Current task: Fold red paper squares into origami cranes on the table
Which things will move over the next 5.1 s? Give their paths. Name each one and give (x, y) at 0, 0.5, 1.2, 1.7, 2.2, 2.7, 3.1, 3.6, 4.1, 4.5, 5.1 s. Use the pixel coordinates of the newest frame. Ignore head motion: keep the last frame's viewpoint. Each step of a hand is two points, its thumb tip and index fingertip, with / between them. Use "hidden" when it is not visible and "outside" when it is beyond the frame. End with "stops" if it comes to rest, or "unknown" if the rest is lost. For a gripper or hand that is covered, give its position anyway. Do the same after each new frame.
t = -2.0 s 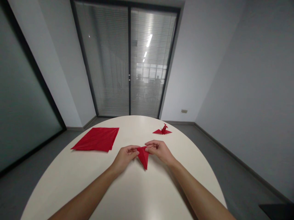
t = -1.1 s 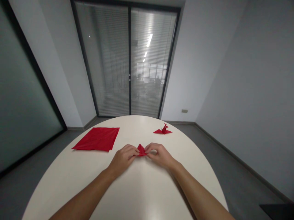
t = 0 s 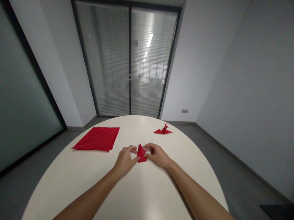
left hand: (137, 157)/(137, 150) (137, 156)/(139, 154) (136, 157)/(140, 157) (137, 157)/(138, 157) (137, 156)/(136, 156) (138, 158)/(136, 155) (138, 159)/(139, 152) (139, 159)/(138, 148) (138, 159)/(139, 148) (139, 156)/(138, 144) (138, 151)/(135, 144)
right hand: (145, 156)/(143, 149) (146, 156)/(144, 155) (148, 158)/(141, 158) (144, 158)/(143, 155) (143, 160)/(142, 152) (142, 159)/(142, 150) (142, 159)/(141, 152) (141, 159)/(141, 150) (142, 157)/(144, 155) (141, 155)/(143, 154) (143, 153)/(143, 152)

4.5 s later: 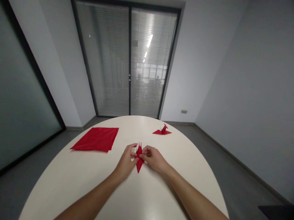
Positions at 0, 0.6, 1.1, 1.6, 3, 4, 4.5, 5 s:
red origami crane: (139, 158) (139, 155) (139, 147) (140, 148) (140, 149) (139, 146) (140, 149) (140, 151)
left hand: (139, 157)/(137, 145) (137, 152)/(134, 144) (135, 151)/(135, 142) (139, 151)/(138, 147) (136, 147)/(137, 149) (135, 150)/(138, 147) (136, 150)/(138, 148) (138, 149)/(138, 149)
right hand: (141, 156)/(142, 155) (142, 154)/(142, 154) (142, 150)/(142, 151) (142, 150)/(144, 148) (142, 149)/(145, 148) (142, 149)/(142, 148) stops

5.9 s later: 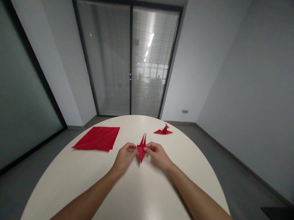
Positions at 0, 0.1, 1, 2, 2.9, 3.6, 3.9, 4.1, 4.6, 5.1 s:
left hand: (137, 149)/(136, 148) (138, 150)/(136, 148) (139, 151)/(138, 149) (140, 151)/(138, 149) (141, 152)/(139, 150) (139, 152)/(140, 151) (140, 153)/(141, 151) (142, 154)/(142, 152) (141, 153)/(141, 151) (140, 152)/(140, 150)
right hand: (143, 149)/(143, 149) (143, 149)/(143, 149) (145, 146)/(145, 143) (149, 144)/(150, 145) (148, 145)/(147, 143) (147, 147)/(143, 144) (147, 146)/(146, 145) (147, 146)/(146, 144) (147, 145)/(147, 141) (147, 145)/(146, 144)

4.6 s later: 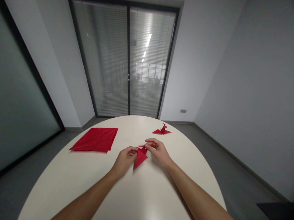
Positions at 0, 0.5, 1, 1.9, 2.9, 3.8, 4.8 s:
red origami crane: (141, 156) (140, 154) (139, 152) (141, 148) (140, 148) (140, 149) (140, 151)
left hand: (140, 154)/(139, 151) (138, 153)/(138, 151) (138, 151)/(135, 150) (139, 149)/(136, 150) (138, 149)/(136, 151) (138, 148)/(136, 150) (138, 148)/(136, 146)
right hand: (145, 146)/(145, 141) (145, 145)/(145, 144) (145, 147)/(145, 141) (143, 150)/(142, 146) (143, 150)/(144, 149) stops

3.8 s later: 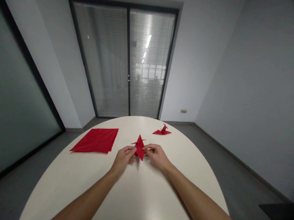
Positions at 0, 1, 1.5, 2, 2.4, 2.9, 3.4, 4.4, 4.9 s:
red origami crane: (140, 149) (139, 151) (159, 137) (162, 138) (164, 139) (164, 136) stops
red paper square: (96, 141) (96, 141) (96, 141) (96, 141) (96, 141) (96, 141) (98, 142) (135, 156) (140, 160)
left hand: (138, 148)/(136, 150) (137, 148)/(136, 146) (132, 151)/(133, 150) (133, 153)/(134, 152) (132, 153)/(134, 153) (118, 147)/(116, 139) (112, 146)/(112, 144) (141, 161)/(141, 161) (140, 165)/(138, 152)
right hand: (144, 151)/(142, 150) (142, 151)/(142, 148) (163, 139)/(164, 140) unknown

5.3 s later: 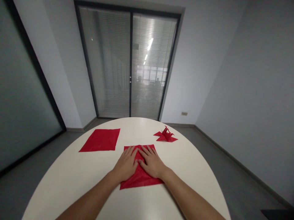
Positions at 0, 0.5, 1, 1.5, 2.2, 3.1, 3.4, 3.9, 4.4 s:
red paper square: (140, 164) (139, 163) (139, 161) (139, 161) (137, 156) (138, 153) (138, 153) (139, 148) (139, 149)
left hand: (135, 160)/(138, 150) (136, 158)/(136, 149) (130, 152)/(129, 144) (138, 162)/(140, 152) (136, 162)/(140, 153) (131, 165)/(134, 161) (131, 164)/(132, 163) (129, 156)/(130, 153) (128, 150)/(125, 141)
right hand: (139, 161)/(139, 149) (139, 159)/(141, 149) (137, 163)/(141, 149) (142, 160)/(143, 149) (137, 174)/(139, 151) (147, 174)/(143, 154) (151, 165)/(147, 155) (153, 149)/(157, 157) (153, 147)/(153, 149)

